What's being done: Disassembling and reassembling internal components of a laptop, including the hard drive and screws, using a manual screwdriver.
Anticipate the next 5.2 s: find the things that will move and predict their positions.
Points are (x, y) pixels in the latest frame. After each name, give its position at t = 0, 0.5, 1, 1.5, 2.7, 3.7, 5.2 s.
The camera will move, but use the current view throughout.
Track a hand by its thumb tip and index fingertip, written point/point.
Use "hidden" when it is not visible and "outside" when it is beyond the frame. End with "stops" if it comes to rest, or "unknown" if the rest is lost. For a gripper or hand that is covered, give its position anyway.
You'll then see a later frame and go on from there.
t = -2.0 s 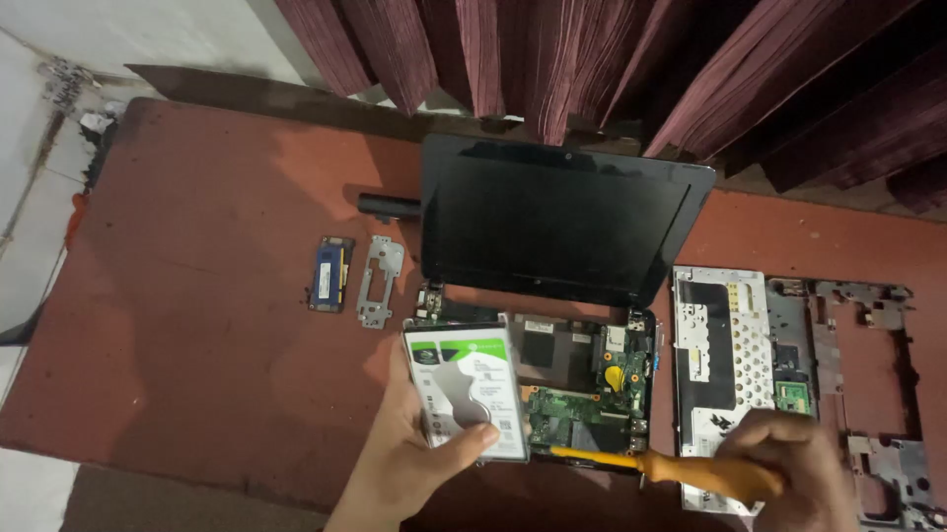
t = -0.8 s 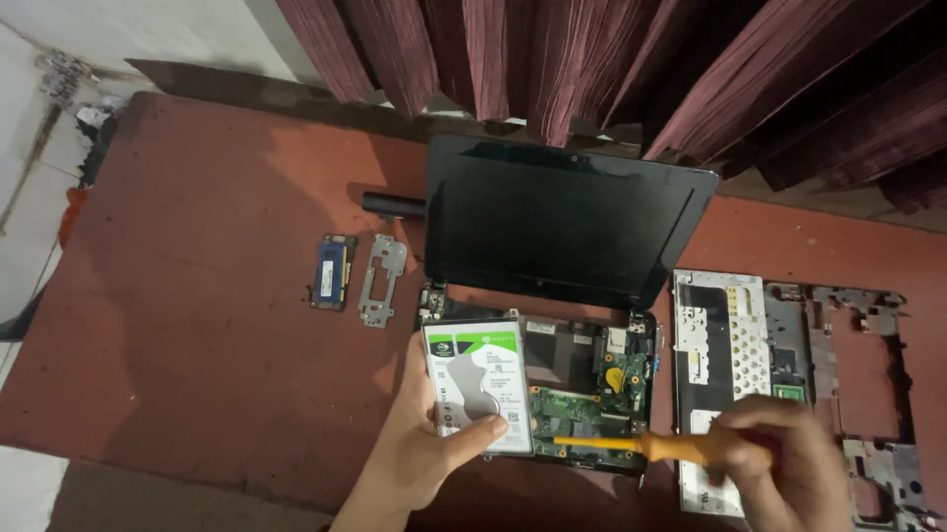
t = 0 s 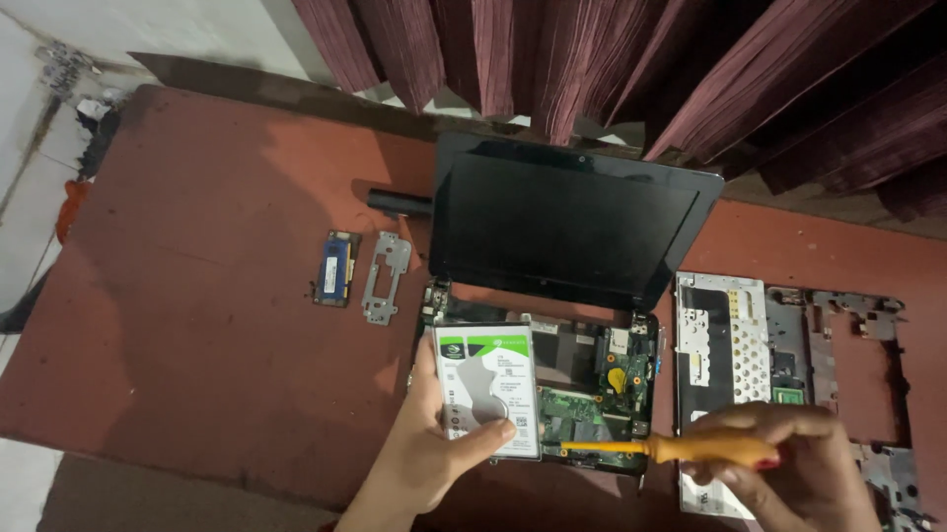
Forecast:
hard drive in metal caddy: (485, 390) (494, 378) (510, 381) (506, 373) (506, 373) (506, 373) (537, 402)
yellow screwdriver with red cap: (663, 448) (651, 424) (677, 407) (664, 391) (604, 453) (640, 483) (690, 460)
tiny screw: hidden hidden hidden hidden (436, 423) (517, 434) hidden
left hand: (506, 423)/(426, 341) (512, 409)/(443, 333) (528, 405)/(497, 340) (440, 402)/(434, 379) (432, 420)/(432, 419) (516, 426)/(513, 426) (538, 403)/(554, 412)
right hand: (724, 461)/(743, 442) (691, 445)/(703, 409) (712, 405)/(709, 405) (700, 381)/(716, 374) (711, 458)/(690, 452) outside/(731, 516) (833, 480)/(808, 461)

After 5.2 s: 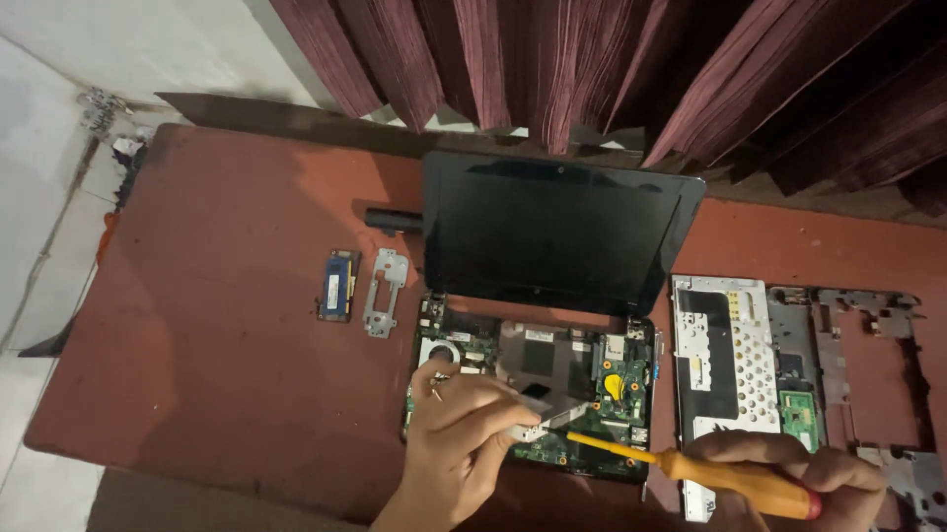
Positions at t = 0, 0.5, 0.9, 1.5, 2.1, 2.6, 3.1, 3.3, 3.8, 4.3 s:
hard drive in metal caddy: (521, 409) (512, 400) (510, 396) (503, 394) (498, 389) (498, 390) (500, 391) (499, 391) (511, 395) (551, 408)
yellow screwdriver with red cap: (681, 465) (673, 471) (668, 472) (656, 453) (641, 440) (638, 439) (638, 441) (635, 445) (646, 460) (692, 470)
left hand: (517, 410)/(532, 419) (520, 408)/(533, 421) (511, 408)/(529, 418) (499, 402)/(521, 409) (484, 392)/(506, 395) (484, 398)/(504, 399) (486, 405)/(505, 405) (487, 406)/(504, 406) (505, 411)/(518, 410) (544, 413)/(563, 422)
right hand: (824, 485)/(799, 465) (797, 531)/(774, 491) (726, 500)/(713, 471) (760, 464)/(756, 443) (726, 451)/(735, 426) (695, 465)/(734, 448) (718, 460)/(745, 437) (687, 496)/(753, 450) (704, 499)/(769, 480) (763, 457)/(771, 485)

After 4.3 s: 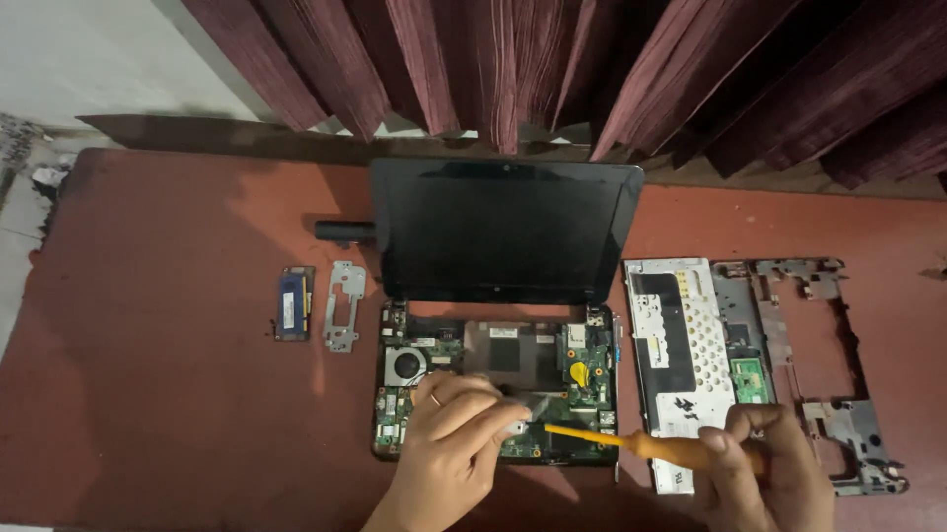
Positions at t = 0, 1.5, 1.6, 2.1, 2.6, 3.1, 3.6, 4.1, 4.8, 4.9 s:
hard drive in metal caddy: (512, 403) (492, 422) (503, 430) (512, 356) stops
yellow screwdriver with red cap: (648, 446) (627, 404) stops
left hand: (504, 408)/(523, 416) (478, 468)/(491, 406) (478, 419)/(479, 394) (485, 378)/(452, 310) (480, 378)/(461, 320) (475, 374)/(463, 323) (478, 375)/(462, 319) (476, 363)/(464, 320) stops
right hand: (710, 425)/(720, 450) (513, 403)/(523, 418) (511, 403)/(527, 421) (529, 360)/(538, 362) (529, 362)/(539, 363) (526, 360)/(535, 361) (529, 357)/(534, 359) (530, 357)/(535, 358) (537, 353)/(544, 361) (539, 351)/(546, 364)

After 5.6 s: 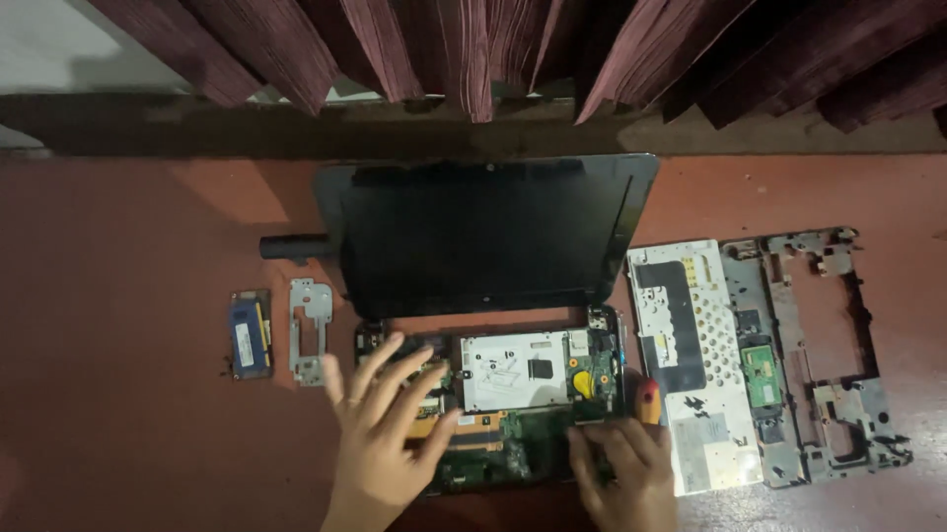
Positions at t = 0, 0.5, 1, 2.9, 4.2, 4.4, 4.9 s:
yellow screwdriver with red cap: (648, 411) (641, 464) (651, 444) (645, 522) (617, 432) (614, 433) (638, 467)
left hand: (458, 410)/(443, 373) (296, 482)/(279, 456) (307, 503)/(301, 482) (518, 478)/(535, 472) (551, 424)/(550, 390) (550, 422)/(555, 386) (621, 440)/(629, 434)
right hand: (573, 435)/(582, 440) (642, 412)/(672, 393) (653, 434)/(666, 374) (691, 519)/(661, 490) (628, 464)/(634, 432) (645, 457)/(642, 421) (604, 474)/(659, 413)

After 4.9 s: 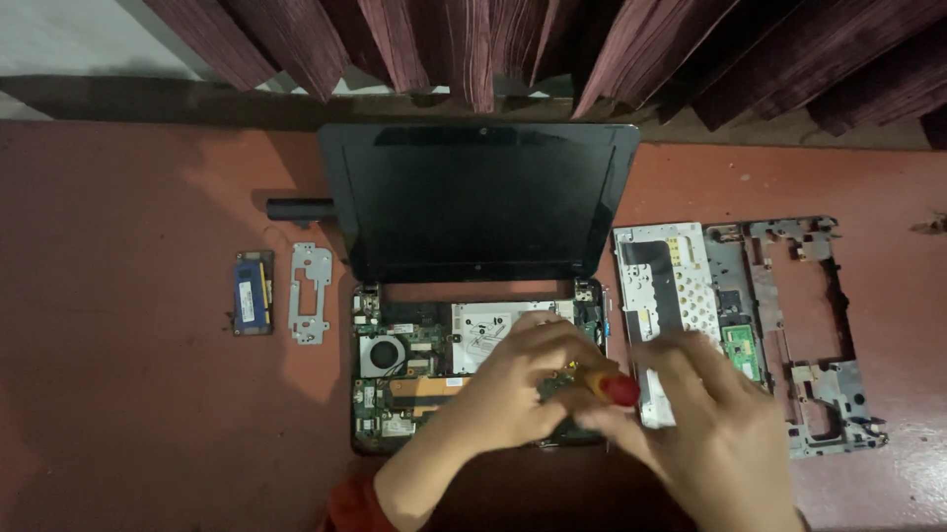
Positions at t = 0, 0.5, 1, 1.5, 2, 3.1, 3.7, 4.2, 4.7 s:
yellow screwdriver with red cap: (604, 386) (615, 382) (604, 378) (607, 387) (611, 395) (579, 376) (640, 358) (492, 426) (569, 408)
tiny screw: hidden hidden hidden hidden hidden hidden hidden (335, 427) (430, 381)
left hand: (599, 393)/(606, 387) (607, 402)/(608, 358) (578, 388)/(617, 346) (589, 379)/(609, 379) (587, 384)/(601, 372) (294, 449)/(279, 413) (272, 442)/(274, 433) (300, 408)/(338, 419) (404, 357)/(443, 369)
right hand: (579, 417)/(633, 361) (593, 374)/(657, 383) (604, 398)/(627, 366) (622, 437)/(578, 372) (575, 382)/(621, 380) (605, 411)/(581, 374) (643, 326)/(667, 326) (536, 444)/(550, 418) (616, 398)/(582, 379)

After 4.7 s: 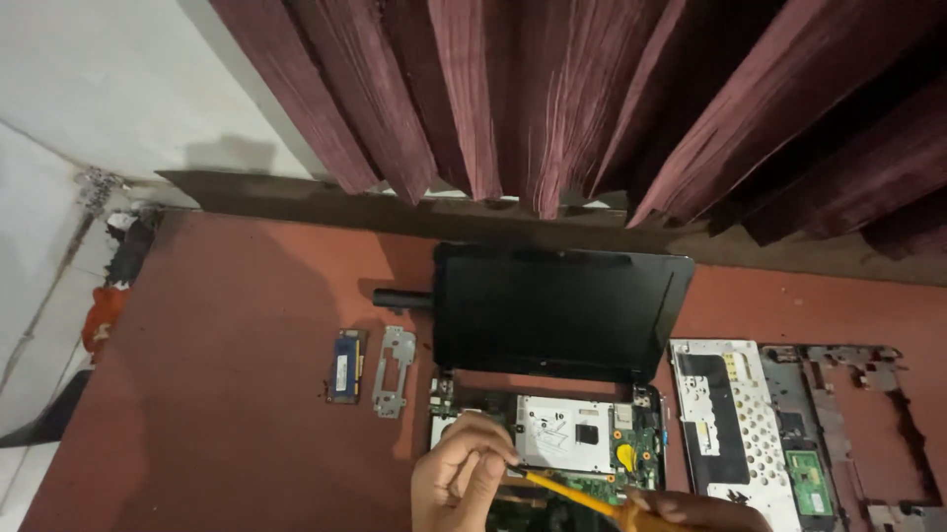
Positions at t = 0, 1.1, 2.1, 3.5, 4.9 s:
yellow screwdriver with red cap: (624, 514) (655, 500) (698, 426) (660, 403) (653, 402)
tiny screw: (511, 467) (542, 427) hidden hidden hidden
left hand: (492, 443)/(520, 458) (529, 417)/(541, 420) (570, 431)/(572, 386) (641, 430)/(649, 380) (641, 404)/(660, 403)
right hand: (673, 510)/(637, 484) (733, 521)/(686, 511) (709, 426)/(776, 420) (633, 398)/(692, 415) (661, 433)/(648, 370)

